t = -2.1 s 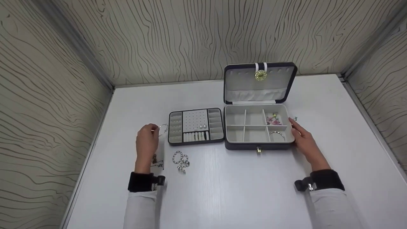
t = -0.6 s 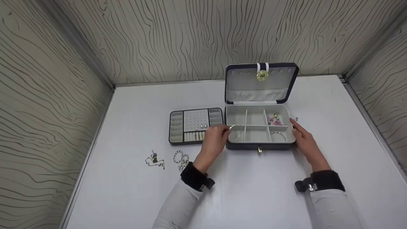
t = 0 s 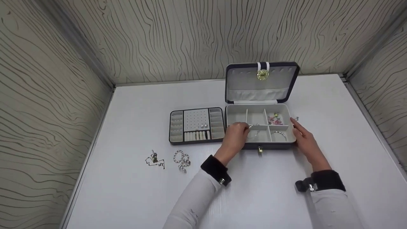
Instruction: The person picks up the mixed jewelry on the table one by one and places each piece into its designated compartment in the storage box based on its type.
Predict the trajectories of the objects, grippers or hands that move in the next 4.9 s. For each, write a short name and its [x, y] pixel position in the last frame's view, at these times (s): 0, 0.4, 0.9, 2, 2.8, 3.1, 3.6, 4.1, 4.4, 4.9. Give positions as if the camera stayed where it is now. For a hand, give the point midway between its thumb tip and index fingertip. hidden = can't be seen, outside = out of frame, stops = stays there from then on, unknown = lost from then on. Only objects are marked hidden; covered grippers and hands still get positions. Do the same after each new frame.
left hand: [254, 135] [257, 137] [257, 140] [260, 139] [202, 155] [189, 162] [189, 164] [189, 161] [188, 159] [186, 150]

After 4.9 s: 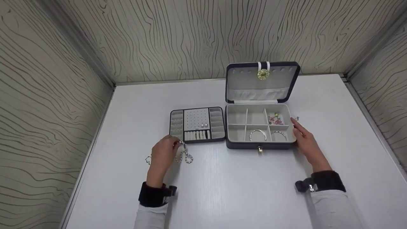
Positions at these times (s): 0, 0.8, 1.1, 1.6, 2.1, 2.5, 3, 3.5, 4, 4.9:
pearl bead strand: [184, 153] [192, 139] [208, 133] [229, 121] [240, 128] [238, 132] [240, 135] [242, 137] [241, 137] [236, 136]
left hand: [186, 149] [196, 136] [209, 128] [233, 118] [246, 124] [245, 130] [244, 138] [244, 139] [241, 139] [238, 138]

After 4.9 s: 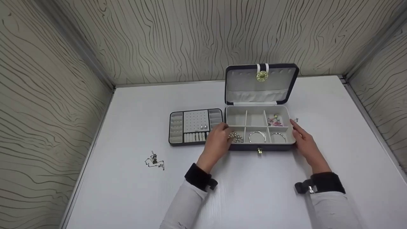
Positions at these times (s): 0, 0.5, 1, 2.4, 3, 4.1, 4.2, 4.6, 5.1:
dark beaded chain necklace: [155, 161] [155, 161] [155, 161] [156, 162] [160, 159] [156, 153] [156, 153] [160, 146] [167, 129]
left hand: [238, 140] [214, 143] [169, 154] [161, 172] [165, 156] [157, 149] [158, 148] [165, 129] [170, 111]

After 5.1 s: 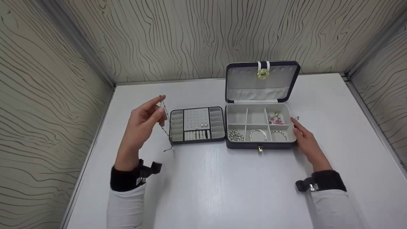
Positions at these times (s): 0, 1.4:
dark beaded chain necklace: [166, 127] [204, 87]
left hand: [170, 109] [212, 61]
right hand: [298, 128] [266, 108]

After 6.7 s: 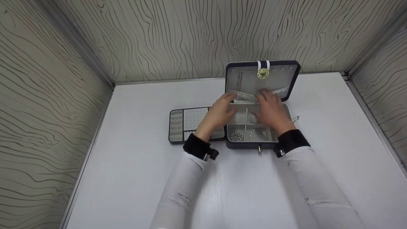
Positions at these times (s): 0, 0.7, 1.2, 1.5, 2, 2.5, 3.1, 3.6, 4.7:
thin silver chain: [296, 119] [296, 119] [296, 119] [296, 120] [297, 120] [300, 127] [300, 128] [298, 128] [304, 122]
left hand: [241, 107] [240, 133] [242, 134] [242, 136] [243, 138] stops
right hand: [259, 109] [270, 106] [304, 119] [302, 128] [303, 130] [308, 137] [309, 135] [307, 134] [313, 117]

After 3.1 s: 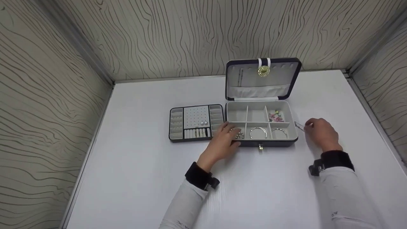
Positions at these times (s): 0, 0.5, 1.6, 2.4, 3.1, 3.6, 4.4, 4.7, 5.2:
thin silver chain: [300, 126] [299, 126] [305, 120] [301, 117] [290, 111] [285, 113] [282, 113] [280, 110] [274, 89]
left hand: [245, 141] [245, 141] [245, 139] [253, 117] [259, 104] [259, 107] [256, 103] [256, 104] [256, 108]
right hand: [310, 133] [308, 132] [314, 114] [308, 108] [297, 106] [293, 108] [289, 107] [287, 101] [283, 81]

